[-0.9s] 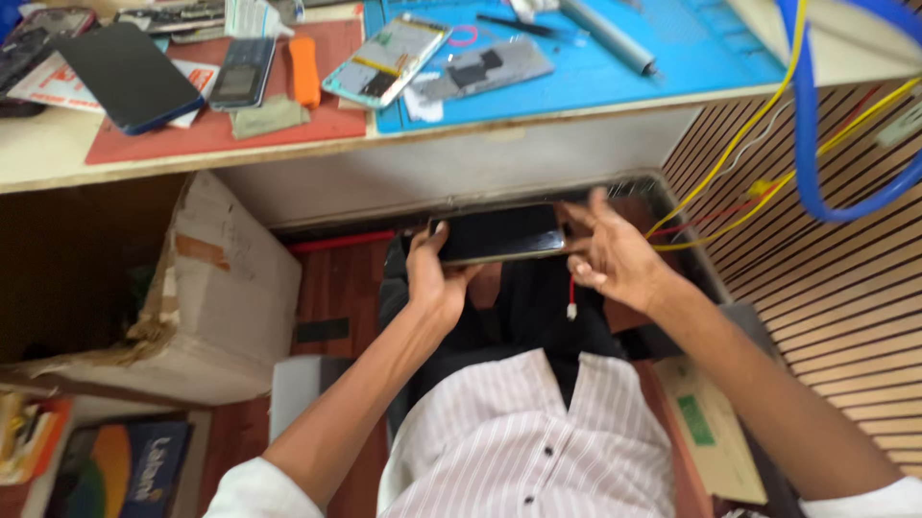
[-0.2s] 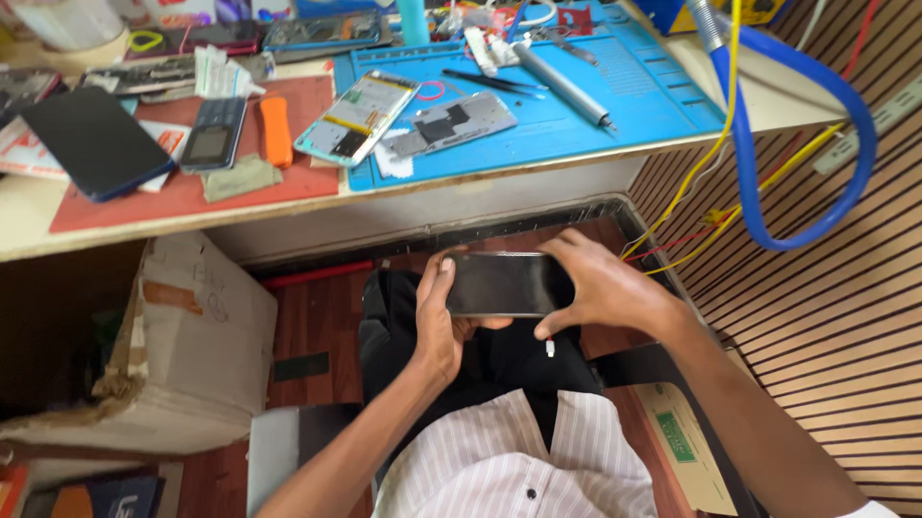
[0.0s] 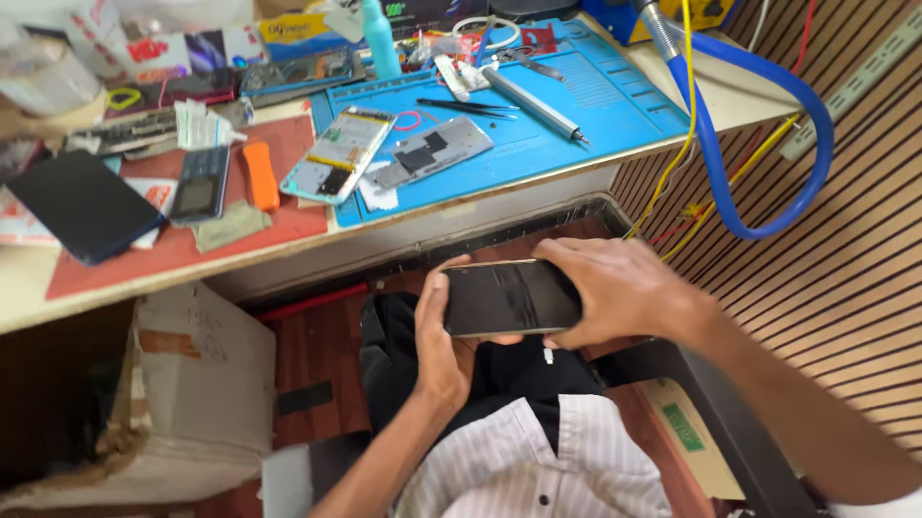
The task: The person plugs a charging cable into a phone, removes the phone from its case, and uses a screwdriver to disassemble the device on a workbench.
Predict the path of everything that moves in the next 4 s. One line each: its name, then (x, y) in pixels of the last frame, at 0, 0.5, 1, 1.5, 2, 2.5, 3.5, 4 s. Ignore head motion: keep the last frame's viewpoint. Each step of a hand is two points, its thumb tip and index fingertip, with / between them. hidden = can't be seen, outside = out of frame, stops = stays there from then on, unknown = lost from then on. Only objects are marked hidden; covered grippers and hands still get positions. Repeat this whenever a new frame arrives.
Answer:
black smartphone in clear case: (510, 298) (510, 31) (497, 46) outside stops
silver electric screwdriver: (533, 104) (533, 104) (533, 104) (533, 104) (530, 102) (486, 49) (446, 51) (421, 28)
opened teal phone with exposed internals: (339, 154) (339, 154) (339, 154) (339, 154) (347, 156) (342, 160) (354, 177) (351, 180)
left hand: (436, 274)/(466, 255) (458, 79)/(467, 94) (458, 106)/(441, 118) (388, 61)/(383, 71) (394, 129)/(361, 102) (390, 140)/(363, 107) (387, 133)/(391, 110) (372, 113)/(390, 104)
right hand: (555, 346)/(543, 256) (538, 116)/(599, 58) (522, 113)/(591, 95) (518, 61)/(522, 32) (526, 114)/(542, 93) (499, 48)/(486, 67) (448, 54)/(434, 65) (396, 32)/(396, 7)

